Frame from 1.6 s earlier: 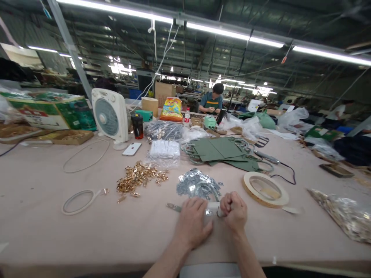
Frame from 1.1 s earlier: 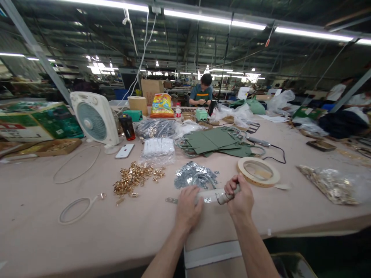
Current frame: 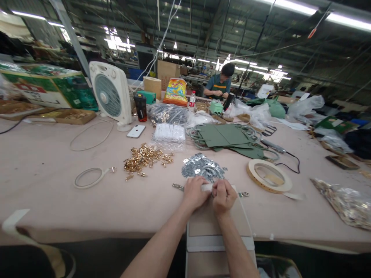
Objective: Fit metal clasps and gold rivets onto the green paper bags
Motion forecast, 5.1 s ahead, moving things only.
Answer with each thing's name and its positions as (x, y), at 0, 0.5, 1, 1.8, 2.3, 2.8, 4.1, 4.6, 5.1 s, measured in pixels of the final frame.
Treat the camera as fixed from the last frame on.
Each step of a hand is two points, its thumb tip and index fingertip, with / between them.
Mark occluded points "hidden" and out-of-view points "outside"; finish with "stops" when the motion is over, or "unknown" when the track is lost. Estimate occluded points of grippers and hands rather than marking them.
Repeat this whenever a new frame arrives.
tape-wrapped cylindrical pressing tool: (216, 191) (223, 187) (214, 189) (215, 191) (236, 219) (235, 217) (197, 198) (201, 190) (191, 190)
left hand: (209, 190)/(210, 185) (217, 207)/(212, 185) (216, 201)/(212, 186) (217, 202)/(212, 185) (213, 205)/(207, 179) (197, 195)/(196, 183) (193, 194)/(197, 186) (191, 196)/(196, 185) (190, 195)/(197, 188)
right hand: (221, 181)/(215, 191) (231, 166)/(226, 174) (217, 172)/(213, 182) (220, 176)/(220, 189) (250, 206)/(244, 216) (241, 199)/(236, 208) (204, 189)/(199, 198) (209, 172)/(205, 182) (195, 173)/(196, 184)

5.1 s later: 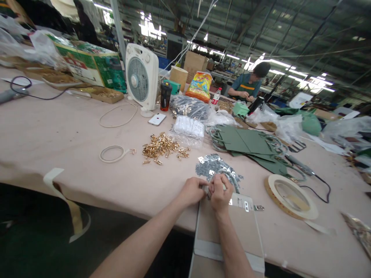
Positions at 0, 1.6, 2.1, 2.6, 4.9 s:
beige bag panel with green straps and metal clasps: (227, 239) hidden hidden (259, 241) (245, 248)
tape-wrapped cylindrical pressing tool: (210, 190) hidden hidden (351, 230) hidden
long strip of tape with tan backing: (71, 205) hidden hidden hidden (53, 215)
right hand: (217, 174)/(215, 185) (305, 211)/(302, 217) (292, 223)/(290, 206) (306, 214)/(307, 205) unknown

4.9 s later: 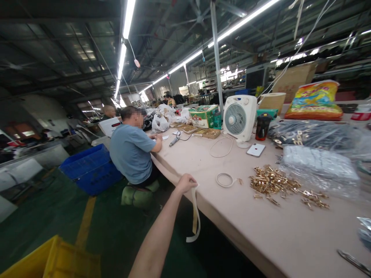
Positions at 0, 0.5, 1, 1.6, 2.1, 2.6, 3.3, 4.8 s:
long strip of tape with tan backing: (195, 212) (193, 208) (283, 250) outside outside hidden outside outside
left hand: (197, 184)/(195, 183) (196, 179)/(195, 183) (298, 204)/(289, 190) (369, 214)/(346, 190) outside unknown

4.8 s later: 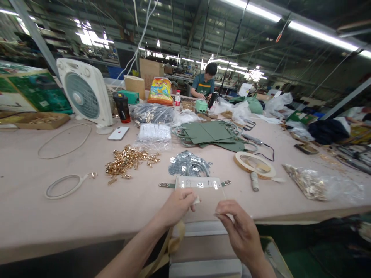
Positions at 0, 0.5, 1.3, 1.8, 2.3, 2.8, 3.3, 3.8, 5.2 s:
long strip of tape with tan backing: (173, 241) (181, 240) (181, 238) (183, 238) (184, 237) (181, 245) (180, 248) (180, 248) (172, 248)
left hand: (198, 196)/(199, 206) (203, 206)/(202, 216) (203, 203)/(207, 205) (205, 205)/(208, 201) (205, 203)/(207, 199) (202, 207)/(198, 186) (196, 217)/(200, 190) (199, 214)/(202, 218) (197, 210)/(201, 213)
right hand: (222, 211)/(220, 212) (219, 180)/(219, 183) (214, 184)/(214, 185) (213, 183)/(213, 182) (212, 181)/(213, 174) (221, 178)/(218, 175) (199, 210)/(193, 207) (205, 211)/(201, 214) (207, 179)/(205, 181)

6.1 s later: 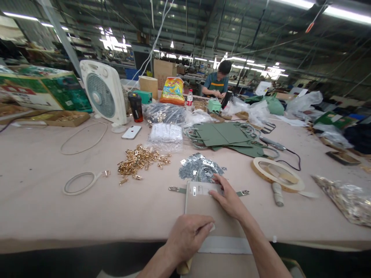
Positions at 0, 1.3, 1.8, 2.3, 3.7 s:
long strip of tape with tan backing: (185, 266) (180, 271) (183, 266) (181, 270) (183, 263)
left hand: (212, 226)/(217, 226) (199, 234)/(209, 207) (206, 223)/(208, 228) (203, 221)/(203, 226) (207, 231)/(212, 237)
right hand: (212, 191)/(212, 178) (203, 225)/(199, 225) (211, 222)/(208, 225) (209, 222)/(207, 228) (193, 190)/(192, 181)

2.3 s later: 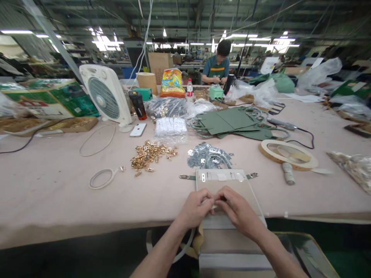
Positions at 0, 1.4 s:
left hand: (213, 201)/(213, 206) (218, 209)/(223, 214)
right hand: (218, 202)/(217, 207) (201, 176)/(200, 168)

